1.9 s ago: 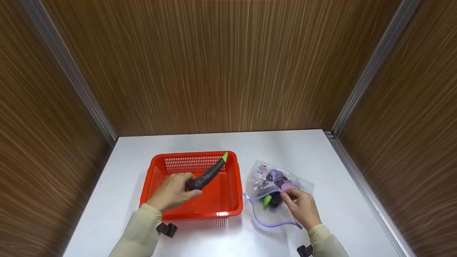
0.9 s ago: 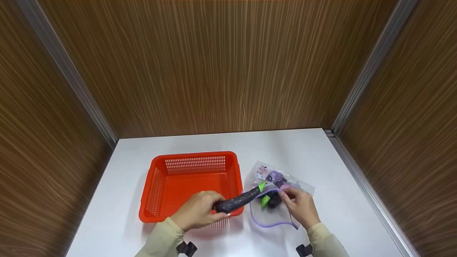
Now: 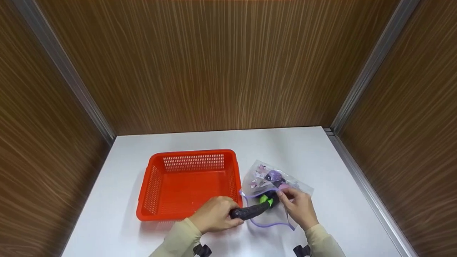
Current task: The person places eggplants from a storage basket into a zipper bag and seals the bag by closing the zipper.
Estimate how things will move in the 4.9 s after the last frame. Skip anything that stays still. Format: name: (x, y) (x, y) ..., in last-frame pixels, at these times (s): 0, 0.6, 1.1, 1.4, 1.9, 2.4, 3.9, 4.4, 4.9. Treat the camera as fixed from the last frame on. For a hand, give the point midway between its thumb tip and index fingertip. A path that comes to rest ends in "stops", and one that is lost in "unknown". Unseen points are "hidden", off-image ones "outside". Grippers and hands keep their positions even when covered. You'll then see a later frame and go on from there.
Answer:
dark purple eggplant: (252, 211) (263, 211) (269, 212) (271, 214) (276, 214) (278, 213) hidden hidden hidden
left hand: (244, 216) (254, 217) (262, 216) (266, 215) (271, 215) (278, 213) (282, 208) (279, 211) (274, 218)

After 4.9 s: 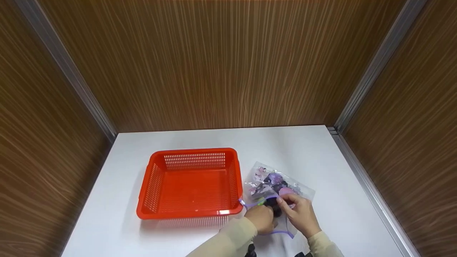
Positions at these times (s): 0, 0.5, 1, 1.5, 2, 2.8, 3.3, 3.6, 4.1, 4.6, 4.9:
clear patterned zipper bag: (276, 192) (277, 192) (276, 193) (276, 193) (276, 193) (277, 193) (276, 192) (275, 192) (275, 188) (280, 183) (279, 183)
left hand: (275, 219) (269, 213) (248, 195) (247, 191) (251, 195) (250, 197) (252, 195) (253, 195) (257, 193) (262, 190) (263, 190)
right hand: (282, 198) (284, 195) (285, 191) (285, 189) (286, 188) (288, 188) (289, 188) (289, 188) (288, 183) (268, 190) (265, 189)

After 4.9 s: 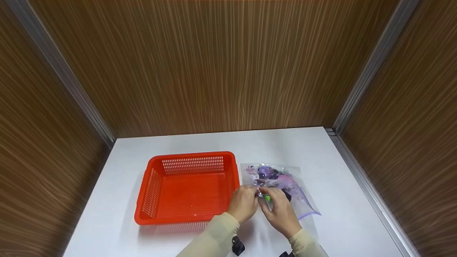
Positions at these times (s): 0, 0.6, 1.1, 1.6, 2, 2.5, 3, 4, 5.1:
left hand: (261, 193) (260, 196) (259, 198) (258, 198) (259, 196) (257, 196) (255, 196) stops
right hand: (263, 193) (261, 195) (260, 196) (260, 196) (261, 194) (267, 193) (272, 193) (283, 193) (308, 192)

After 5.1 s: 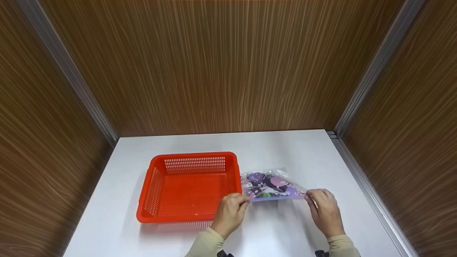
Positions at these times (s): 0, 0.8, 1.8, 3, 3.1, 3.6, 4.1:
left hand: (254, 198) (250, 196) (260, 195) (259, 217) (259, 217) (263, 214) unknown
right hand: (309, 194) (324, 191) (327, 192) (302, 206) stops

